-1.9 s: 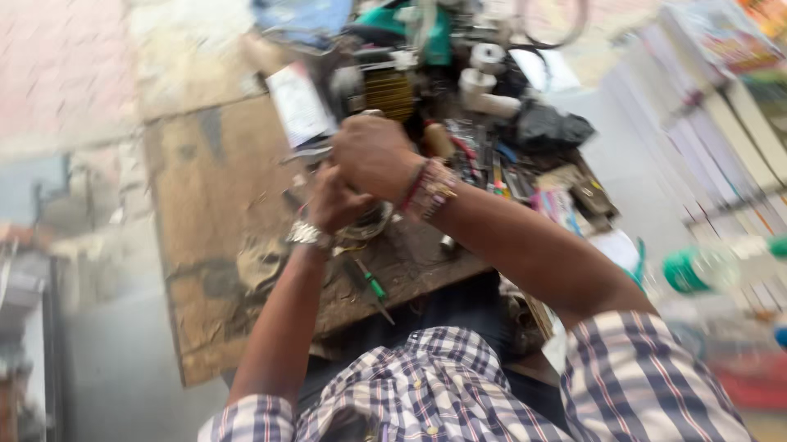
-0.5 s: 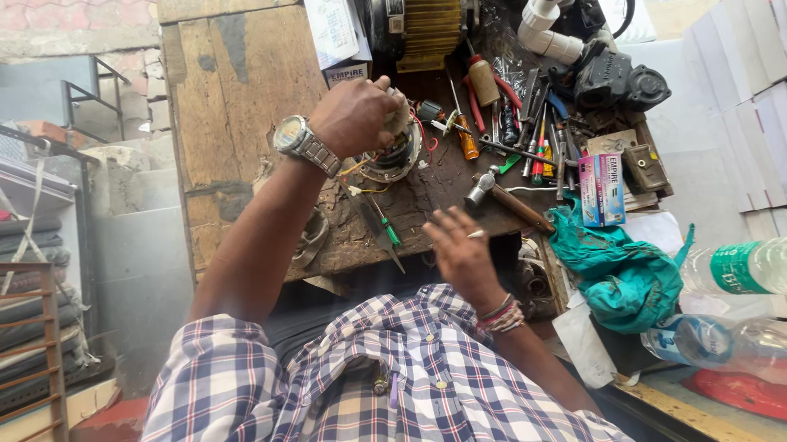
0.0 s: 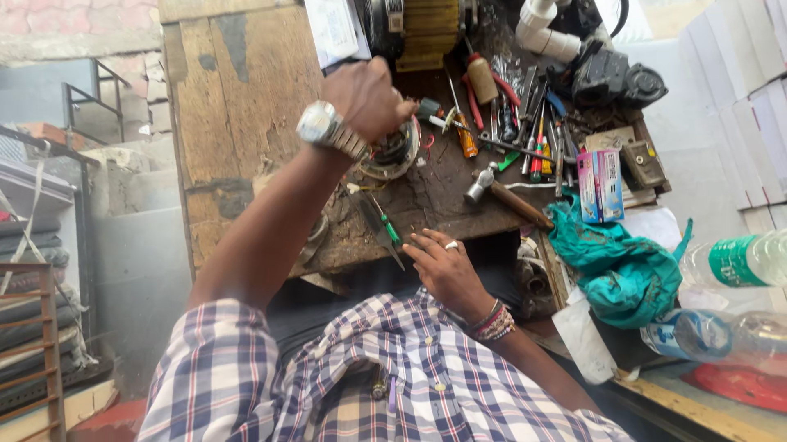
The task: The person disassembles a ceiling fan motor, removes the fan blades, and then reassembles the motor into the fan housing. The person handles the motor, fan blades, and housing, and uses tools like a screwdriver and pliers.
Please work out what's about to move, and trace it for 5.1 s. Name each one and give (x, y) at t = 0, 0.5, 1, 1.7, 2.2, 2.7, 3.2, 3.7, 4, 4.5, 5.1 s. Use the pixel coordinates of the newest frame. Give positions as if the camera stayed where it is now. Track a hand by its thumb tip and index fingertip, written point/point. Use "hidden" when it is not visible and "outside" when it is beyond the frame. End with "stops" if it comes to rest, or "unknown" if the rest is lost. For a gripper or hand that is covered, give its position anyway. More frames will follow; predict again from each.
small electric motor with white fan and wires: (389, 147) (377, 133) stops
green-handled screwdriver: (389, 228) (389, 228) (389, 228) (386, 227) (538, 151) (532, 157) stops
long flat metal file: (378, 227) (378, 227) (378, 227) (378, 227) (370, 235) (443, 196) (547, 140) (545, 154) stops
white Empire cardboard box: (336, 31) (336, 31) (336, 31) (336, 31) (336, 31) (336, 31) (336, 31) (336, 31) (336, 31) (336, 31) (327, 5)
left hand: (405, 106)/(378, 98) (421, 87)/(425, 87) (382, 264)/(371, 263) (398, 268)/(399, 272) (407, 289)/(409, 294) (432, 302)/(437, 280) (405, 255)/(405, 246) (408, 220)/(402, 216) (406, 227)/(400, 224) (323, 182)/(315, 169) (369, 65)/(325, 17)
right hand: (418, 269)/(406, 246) (421, 267)/(411, 246) (500, 221)/(505, 200) (390, 239)/(391, 218) (520, 166)/(543, 142) (433, 244)/(434, 234) (540, 196)/(558, 175) (436, 204)/(431, 185) stops

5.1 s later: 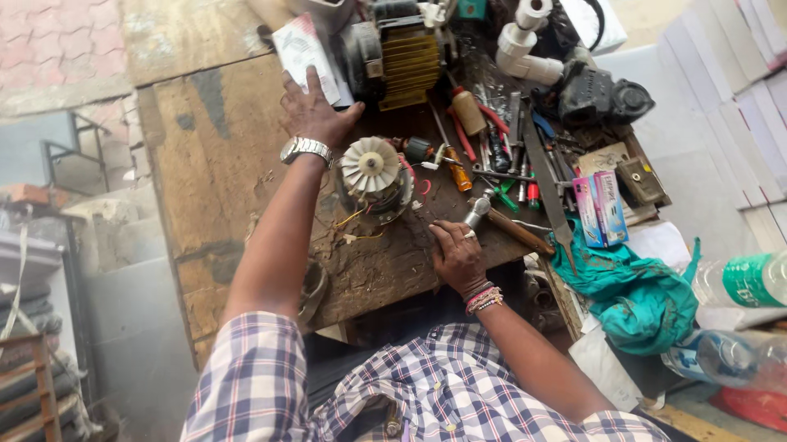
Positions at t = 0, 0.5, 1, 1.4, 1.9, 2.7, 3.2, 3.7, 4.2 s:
white Empire cardboard box: (310, 61) (307, 81) (307, 81) (307, 81) (307, 81) (305, 76) (298, 91) (260, 145) (273, 242)
clear plastic bag: (489, 81) (489, 81) (489, 81) (487, 78) (493, 39) (559, 101) (536, 113) (530, 145) (243, 258)
left hand: (356, 110)/(307, 68) (280, 123)/(259, 85) (400, 274)/(391, 251) (410, 280)/(395, 252) (409, 281)/(398, 256) (326, 100)/(262, 59) (282, 108)/(265, 93) (144, 168)/(162, 185) (151, 247)/(161, 250)
right hand: (435, 244)/(432, 225) (436, 247)/(434, 231) (451, 199)/(451, 186) (489, 55)/(491, 66) (511, 33)/(515, 35) (542, 132)/(573, 110) (554, 120)/(569, 125) (518, 155)/(543, 127) (282, 240)/(268, 230)

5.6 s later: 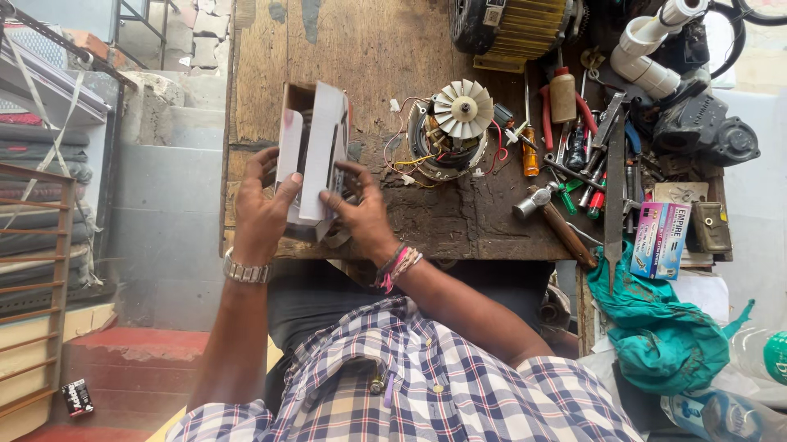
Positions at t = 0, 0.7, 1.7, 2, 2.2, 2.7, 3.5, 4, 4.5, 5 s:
white Empire cardboard box: (312, 157) (341, 113) (356, 96) (355, 106) (359, 103) (519, 198) hidden hidden hidden hidden
dirty beige rag: (338, 208) (338, 208) (338, 208) (338, 208) (338, 208) (338, 208) (338, 208) (338, 208) (330, 192) (304, 160)
short shiny steel cylinder: (349, 200) (349, 200) (349, 200) (349, 200) (349, 200) (349, 200) (349, 200) (349, 200) (349, 200) (352, 235)
left hand: (298, 175)/(279, 146) (332, 137)/(284, 80) (337, 161)/(304, 95) (365, 176)/(292, 104) (356, 166)/(301, 105) (461, 302)/(480, 251) (462, 324)/(483, 314) (420, 236)/(424, 229) (318, 172)/(318, 165) (279, 158)/(276, 149)
right hand: (324, 197)/(338, 166) (355, 229)/(351, 161) (407, 206)/(409, 150) (376, 199)/(392, 167) (364, 208)/(376, 181) (480, 277)/(529, 218) (487, 382)/(497, 358) (506, 396)/(508, 378) (430, 313)/(422, 298) (371, 244)/(355, 226)

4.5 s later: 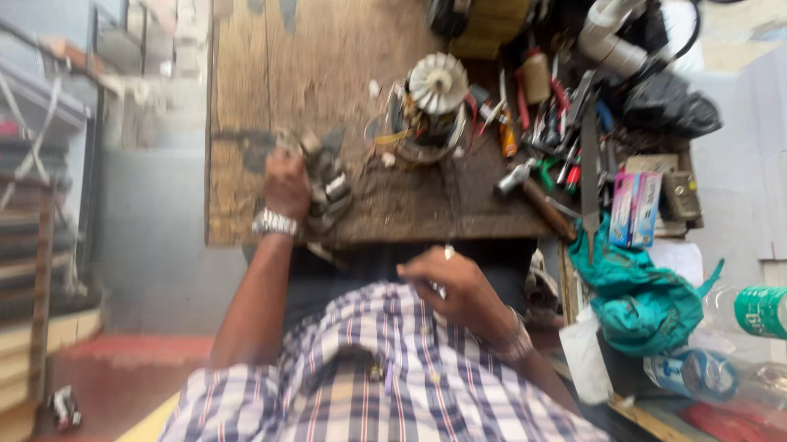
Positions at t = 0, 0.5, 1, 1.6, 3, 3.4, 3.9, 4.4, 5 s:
small electric motor with white fan and wires: (429, 108) (429, 108) (429, 108) (429, 108) (429, 108) (429, 108) (429, 108) (429, 108) (428, 124)
dirty beige rag: (314, 178) (290, 137) (311, 167) (405, 189) (594, 186) stops
short shiny steel cylinder: (336, 187) (336, 217) (337, 228) (492, 195) stops
left hand: (302, 160)/(301, 153) (261, 137)/(257, 129) (307, 199)/(305, 175) (381, 198)/(386, 185) (385, 146)/(355, 92) (346, 115)/(341, 102) (340, 149)/(336, 136) (384, 119)/(368, 83) (442, 93)/(447, 76)
right hand: (414, 284)/(407, 270) (356, 226)/(340, 208) (349, 239)/(329, 227) (425, 204)/(436, 174) (487, 123)/(492, 101) (521, 156)/(517, 144) (516, 181)/(516, 167) (436, 190)/(434, 172) (401, 281)/(396, 264)

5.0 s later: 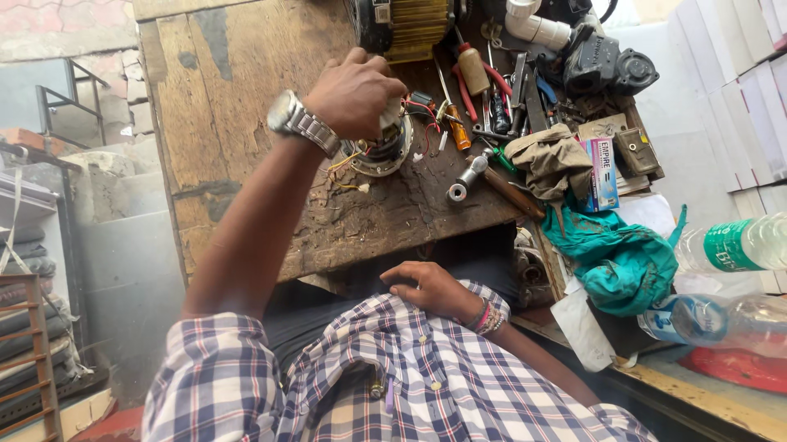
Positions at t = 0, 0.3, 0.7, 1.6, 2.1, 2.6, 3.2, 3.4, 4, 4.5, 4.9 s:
small electric motor with white fan and wires: (382, 139) (380, 130) (374, 124) (372, 135) (377, 145) (381, 135) (377, 128) stops
left hand: (387, 108)/(388, 91) (398, 65)/(345, 92) (317, 43)/(317, 64) (335, 124)/(339, 116) (339, 159)/(337, 149) (357, 165)/(354, 160) (359, 162)/(341, 126) (362, 164)/(341, 121) (357, 159)/(344, 125) (353, 144)/(340, 122) (354, 149)/(340, 120)
right hand: (392, 294)/(383, 279) (390, 296)/(383, 284) (396, 230)/(393, 206) (386, 184)/(395, 148) (408, 169)/(411, 137) (403, 163)/(406, 124) (404, 139)/(409, 110) (399, 131)/(400, 107) (398, 130)/(394, 109) (387, 170)/(397, 107) (397, 161)/(411, 98)

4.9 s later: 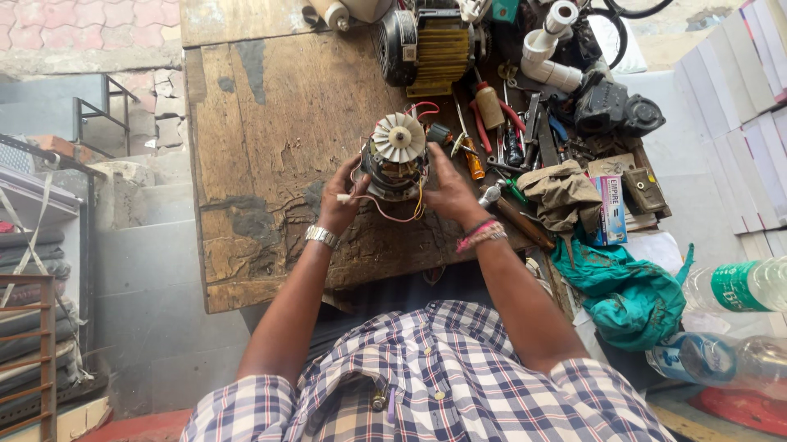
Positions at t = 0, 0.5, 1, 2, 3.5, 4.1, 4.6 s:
left hand: (375, 173)/(363, 145) (389, 188)/(354, 143) stops
right hand: (415, 186)/(431, 128) (360, 164)/(452, 115) (369, 161)/(443, 103) (414, 183)/(400, 81) (446, 181)/(447, 164) (425, 151)/(423, 136) (437, 173)/(425, 147)

